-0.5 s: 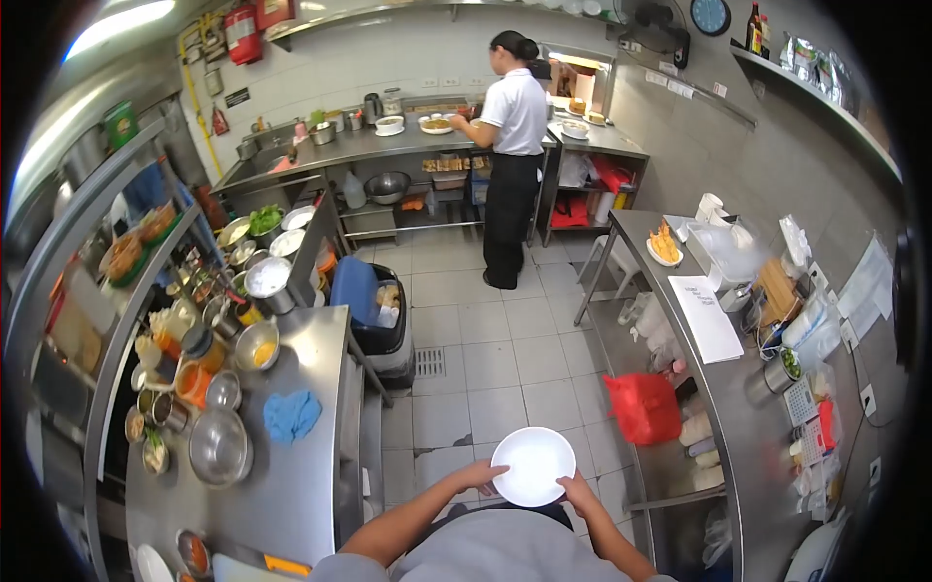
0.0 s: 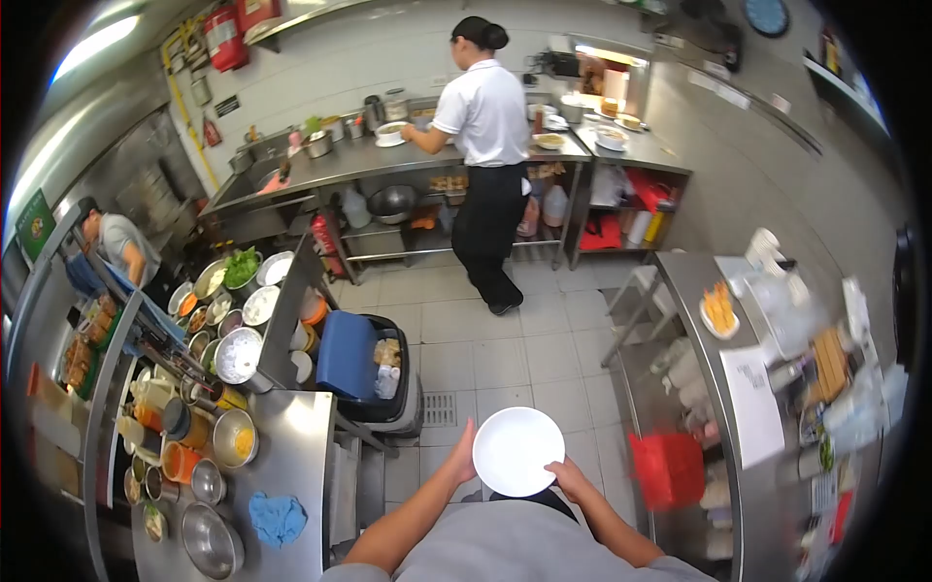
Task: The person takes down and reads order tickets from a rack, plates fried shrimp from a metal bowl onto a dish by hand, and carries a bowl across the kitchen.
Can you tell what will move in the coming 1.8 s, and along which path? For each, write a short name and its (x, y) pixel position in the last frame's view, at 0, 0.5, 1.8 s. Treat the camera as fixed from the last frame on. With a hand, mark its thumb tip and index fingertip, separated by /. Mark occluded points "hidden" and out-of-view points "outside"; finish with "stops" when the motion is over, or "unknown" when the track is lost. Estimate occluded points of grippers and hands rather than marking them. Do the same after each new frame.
white bowl: (518, 451) (465, 327) (315, 163)
left hand: (471, 416)/(503, 424) (335, 273)/(352, 271) (289, 222)/(282, 227)
right hand: (546, 463)/(543, 449) (489, 329)/(485, 328) (322, 165)/(319, 172)

